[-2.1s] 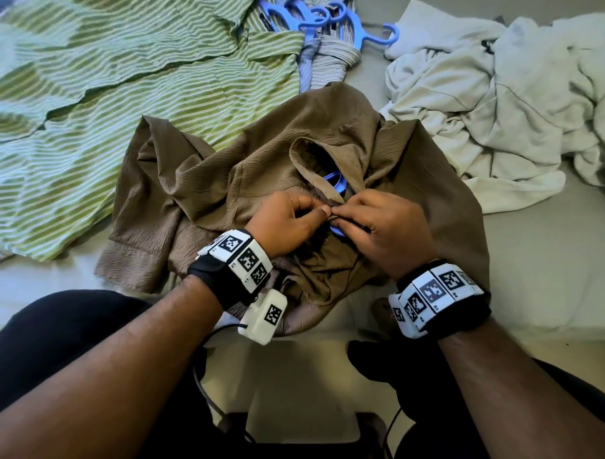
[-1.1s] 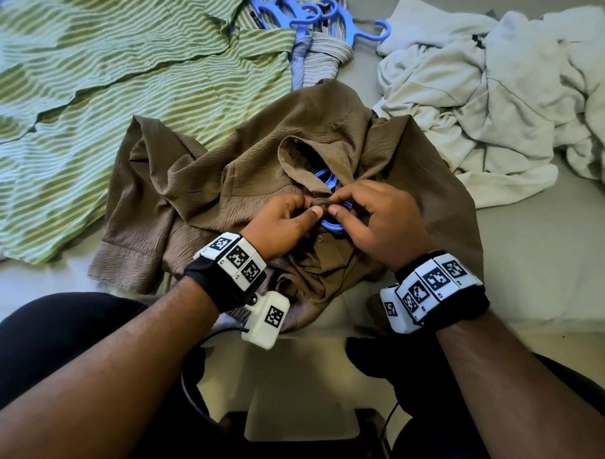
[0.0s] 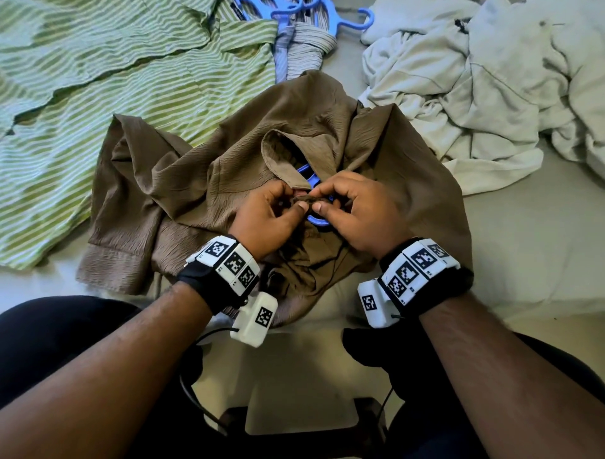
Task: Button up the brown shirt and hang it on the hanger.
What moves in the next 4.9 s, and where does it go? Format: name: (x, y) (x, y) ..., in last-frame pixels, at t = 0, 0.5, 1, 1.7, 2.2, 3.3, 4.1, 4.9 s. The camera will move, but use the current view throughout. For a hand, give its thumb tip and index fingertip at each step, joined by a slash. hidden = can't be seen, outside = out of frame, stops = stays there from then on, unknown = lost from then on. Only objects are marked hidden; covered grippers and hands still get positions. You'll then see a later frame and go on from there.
brown button-up shirt: (282, 187) (280, 187) (281, 187) (283, 187) (281, 188) (281, 189) (280, 200) (273, 204)
blue plastic hanger: (311, 177) (311, 177) (311, 177) (311, 177) (311, 177) (309, 171) (298, 195) (298, 185)
left hand: (307, 203)/(304, 199) (310, 201)/(307, 194) (304, 207)/(301, 201) (315, 211)/(304, 208) (314, 221)/(313, 211) (264, 166)/(288, 173) (249, 151)/(282, 169) (244, 163)/(247, 144)
right hand: (320, 205)/(314, 196) (320, 200)/(312, 185) (317, 208)/(313, 197) (328, 202)/(318, 200) (327, 196)/(322, 181) (359, 161)/(351, 162) (347, 162)/(327, 171) (309, 231)/(310, 208)

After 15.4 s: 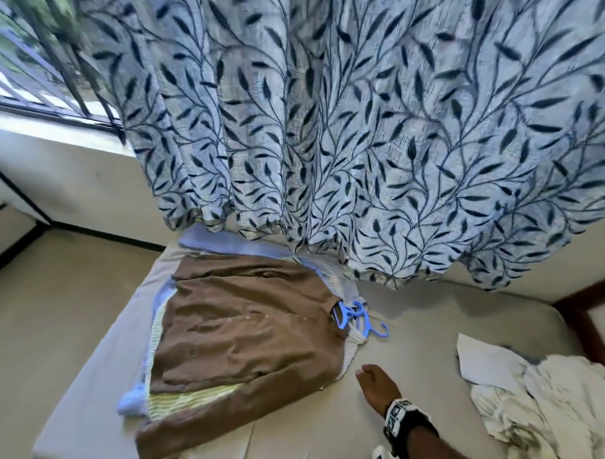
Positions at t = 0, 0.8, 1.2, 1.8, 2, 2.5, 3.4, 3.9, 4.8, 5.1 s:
brown button-up shirt: (251, 326) (290, 328) (312, 329) (486, 343) (515, 346) (531, 349) hidden hidden hidden (401, 403)
blue plastic hanger: (343, 313) (319, 252) (306, 218) (505, 147) (565, 121) (601, 118) hidden hidden (423, 312) (423, 312)
pile of off-white clothes: (539, 402) (539, 402) (539, 402) (539, 402) (539, 402) (539, 402) (539, 402) (539, 402) (539, 402) (574, 413)

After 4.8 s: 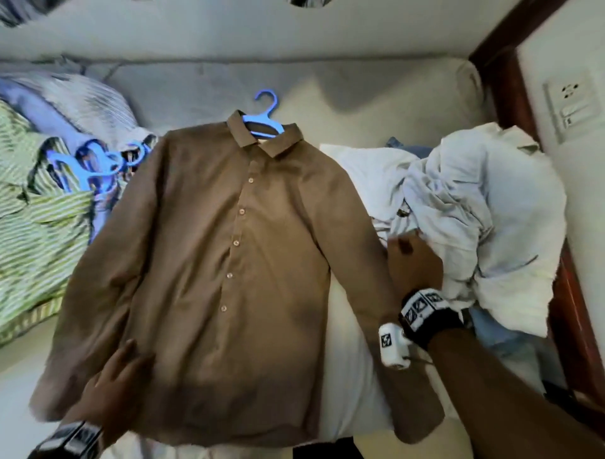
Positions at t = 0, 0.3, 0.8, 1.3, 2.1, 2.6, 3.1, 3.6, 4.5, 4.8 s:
brown button-up shirt: hidden (238, 271) (236, 275) (240, 269) (237, 271) (248, 278) (250, 296) stops
pile of off-white clothes: (463, 208) (463, 213) (441, 180) (439, 186) stops
right hand: (392, 236)/(392, 246) (405, 273)/(405, 304) (418, 240)/(419, 219) (291, 398)/(304, 417) (290, 408)/(298, 422) (338, 445)/(349, 449) (301, 408)/(311, 383) (302, 357)/(318, 326) (284, 237)/(294, 210) (296, 247)/(311, 227)

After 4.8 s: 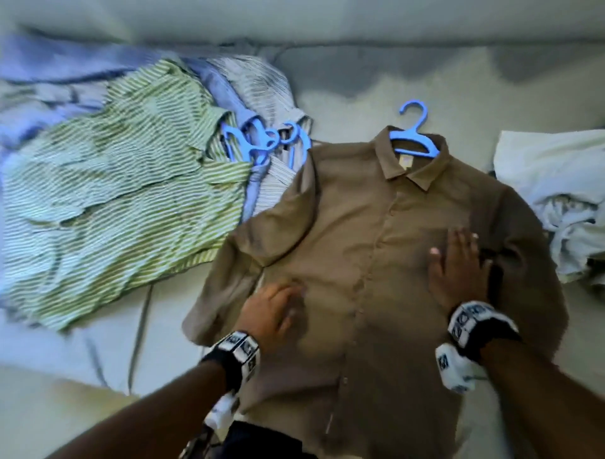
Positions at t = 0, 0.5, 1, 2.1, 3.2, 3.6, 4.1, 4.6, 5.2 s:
brown button-up shirt: (367, 284) (365, 287) (291, 282) (327, 265) (360, 280) (360, 280) (360, 280) (360, 280) (354, 285)
left hand: (290, 313)/(296, 289) (175, 301)/(182, 311) outside (75, 221)/(69, 211) (177, 220)/(175, 193) (122, 231)/(117, 212) unknown
right hand: (436, 250)/(452, 232) (355, 336)/(366, 319) (299, 294)/(304, 279) (275, 248)/(284, 239) (180, 227)/(181, 201) (298, 200)/(313, 177) (271, 212)/(277, 186) (462, 296)/(503, 286) (538, 451)/outside

